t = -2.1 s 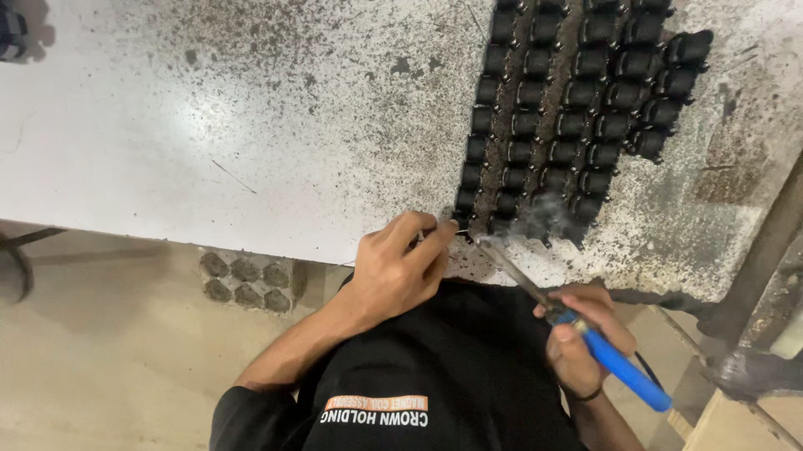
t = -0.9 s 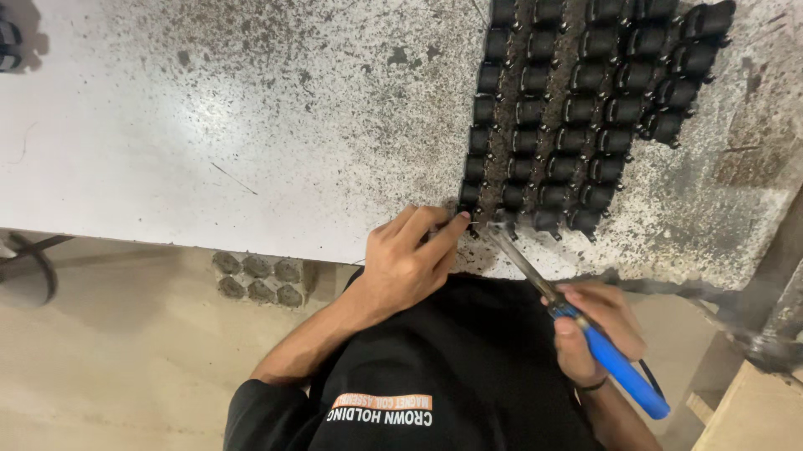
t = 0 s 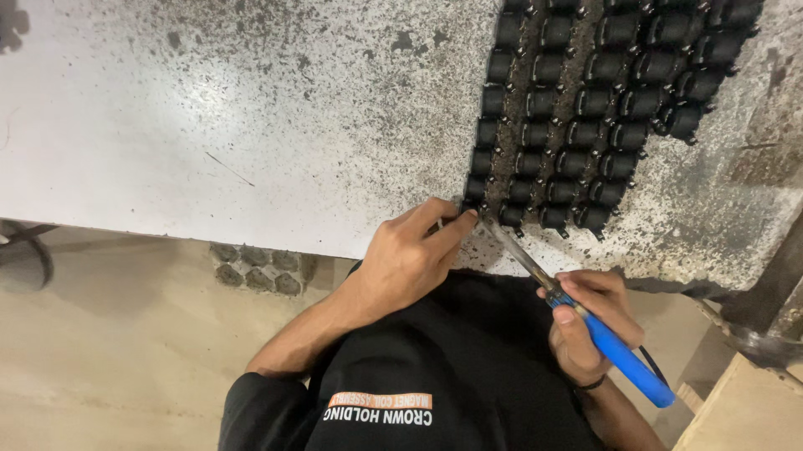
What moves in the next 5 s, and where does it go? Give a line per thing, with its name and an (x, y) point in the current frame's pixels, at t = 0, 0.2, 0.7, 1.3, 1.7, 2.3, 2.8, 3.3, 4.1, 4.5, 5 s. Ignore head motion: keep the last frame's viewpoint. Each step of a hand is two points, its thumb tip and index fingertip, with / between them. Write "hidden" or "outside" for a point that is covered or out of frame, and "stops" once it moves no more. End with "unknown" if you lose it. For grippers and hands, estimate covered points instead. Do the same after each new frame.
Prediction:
blue-handled soldering iron: (575, 309) (577, 312) (580, 314) (581, 315) (579, 313) (590, 296) (581, 290) (586, 285) (589, 289) (590, 289) (608, 293)
small coil of solder wire: (442, 224) (444, 225) (445, 223) (443, 219) (445, 218) (449, 195) (460, 197) (460, 197) (460, 198) (458, 194) (456, 179)
left hand: (456, 240)/(475, 214) (451, 240)/(472, 214) (450, 241)/(474, 214) (460, 238)/(472, 218) (460, 235)/(473, 217) (451, 218)/(477, 189) (469, 214)/(482, 188) (471, 218)/(480, 190) (467, 217)/(478, 189) (462, 219)/(480, 191) (458, 216)/(475, 187)
right hand: (566, 308)/(569, 283) (566, 309)/(572, 286) (572, 312)/(576, 287) (573, 315)/(579, 290) (577, 321)/(585, 294) (587, 299)/(592, 272) (577, 289)/(582, 265) (583, 283)/(583, 260) (583, 291)/(591, 267) (587, 294)/(594, 270) (602, 294)/(610, 264)

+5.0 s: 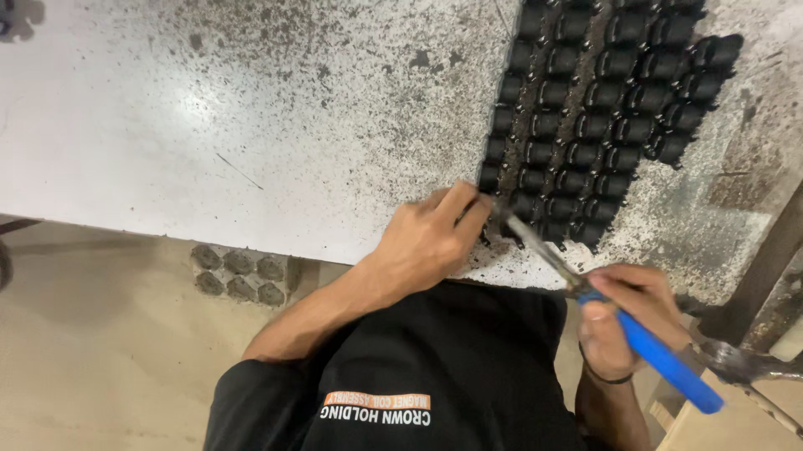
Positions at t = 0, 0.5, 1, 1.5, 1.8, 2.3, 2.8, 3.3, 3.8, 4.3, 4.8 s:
blue-handled soldering iron: (602, 304) (589, 278) (592, 272) (589, 276) (588, 279) (594, 279) (584, 283) (615, 271) (599, 256) (615, 245) (611, 250)
small coil of solder wire: (462, 191) (461, 175) (478, 183) (473, 187) (469, 187) (471, 184) (474, 182) (471, 174) (467, 166) hidden hidden
left hand: (461, 227)/(480, 199) (460, 190)/(496, 155) (471, 210)/(489, 178) (469, 210)/(491, 173) (469, 210)/(492, 174) (475, 204)/(492, 177) (472, 206)/(488, 179) (421, 199)/(448, 178) (467, 180)/(490, 151) (483, 186)/(493, 161) (478, 178)/(495, 153)
right hand: (598, 304)/(604, 276) (581, 277)/(594, 261) (588, 276)/(598, 257) (584, 276)/(594, 259) (584, 277)/(600, 259) (597, 285)/(616, 267) (568, 284)/(586, 264) (615, 272)/(631, 256) (591, 258)/(613, 242) (611, 246)/(620, 232) (610, 252)/(633, 238)

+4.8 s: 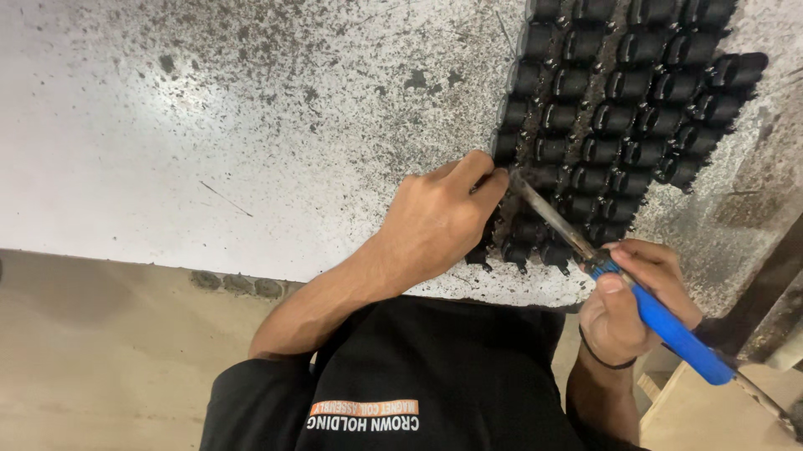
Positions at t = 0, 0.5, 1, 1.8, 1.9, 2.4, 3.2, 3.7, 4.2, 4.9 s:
blue-handled soldering iron: (615, 273) (614, 275) (655, 272) (613, 255) (614, 257) (623, 246) (615, 251) (613, 256) (648, 233) (627, 223)
left hand: (479, 201)/(497, 176) (481, 195)/(498, 175) (478, 202)/(490, 186) (490, 169)/(506, 146) (495, 172)/(507, 150) (496, 174)/(505, 150) (488, 169)/(502, 146) (488, 169)/(501, 149) (544, 120)/(568, 89) (498, 136)/(508, 125)
right hand: (614, 276)/(637, 261) (613, 277)/(628, 260) (646, 279)/(660, 281) (603, 256)/(626, 240) (601, 255)/(623, 241) (621, 245)/(642, 231) (605, 250)/(634, 241) (593, 253)/(622, 238) (641, 234)/(663, 219) (621, 225)/(648, 211)

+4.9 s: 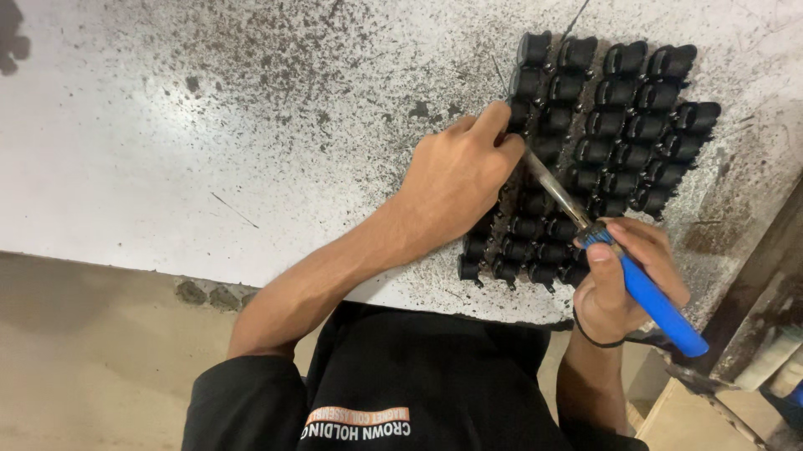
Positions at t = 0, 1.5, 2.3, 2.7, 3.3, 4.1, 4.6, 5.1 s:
blue-handled soldering iron: (606, 246) (609, 247) (648, 215) (625, 212) (629, 212) (628, 216) (629, 215) (667, 208)
left hand: (491, 163)/(500, 153) (492, 153)/(510, 140) (531, 100)/(563, 70) (501, 121)/(516, 110) (511, 124)/(519, 112) (508, 128)/(512, 120) (505, 122)/(515, 112) (547, 119)/(605, 99)
right hand: (601, 247)/(624, 235) (602, 243)/(641, 238) (652, 220)/(662, 194) (624, 216)/(645, 197) (630, 216)/(641, 202) (630, 222)/(645, 206) (627, 220)/(644, 202) (669, 207)/(684, 194)

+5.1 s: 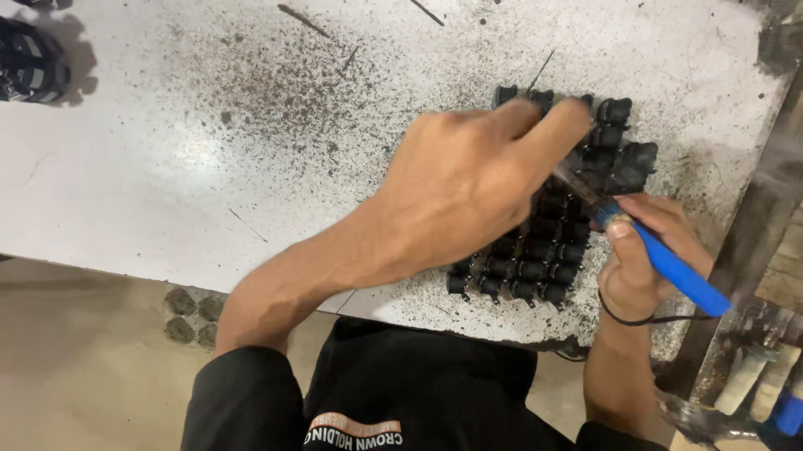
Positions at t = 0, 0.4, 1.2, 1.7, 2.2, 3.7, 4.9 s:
blue-handled soldering iron: (624, 225) (605, 226) (606, 205) (606, 206) (617, 205) (610, 177) (622, 175)
small coil of solder wire: hidden (469, 115) hidden hidden hidden (488, 94) hidden
left hand: (512, 140)/(553, 123) (485, 120)/(494, 111) (489, 131)/(498, 123) (497, 138)/(497, 134) (493, 135)/(497, 131) (487, 103)/(505, 90) (495, 99)/(511, 94)
right hand: (625, 224)/(636, 214) (614, 221)/(617, 208) (609, 203)/(620, 192) (611, 206)/(618, 196) (623, 210)/(627, 196) (608, 179)/(615, 168) (623, 176)/(625, 164)

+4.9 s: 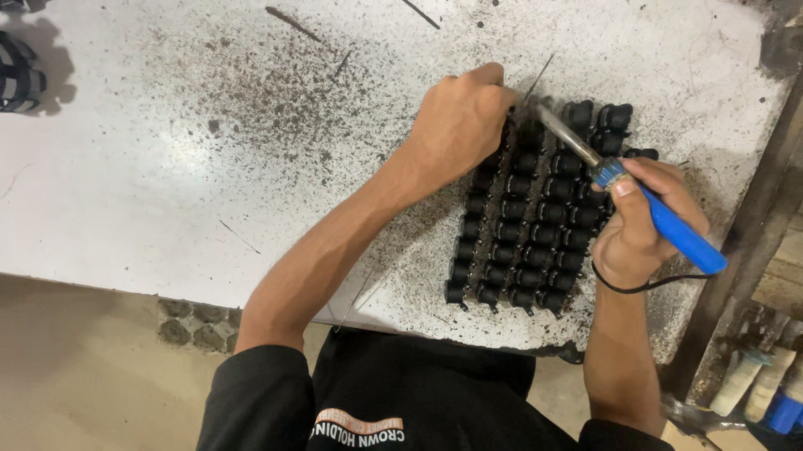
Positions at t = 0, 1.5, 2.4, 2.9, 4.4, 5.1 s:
blue-handled soldering iron: (621, 183) (646, 187) (644, 186) (647, 186) (642, 211) (634, 216)
left hand: (492, 103)/(508, 98) (511, 109)/(530, 103) (526, 110)/(534, 104) (526, 108)/(532, 104) (521, 128)/(531, 113) (514, 145)/(521, 136)
right hand: (623, 184)/(624, 172) (648, 188)/(651, 179) (654, 183)/(653, 175) (656, 185)/(654, 174) (646, 211)/(654, 200) (644, 212)/(644, 204)

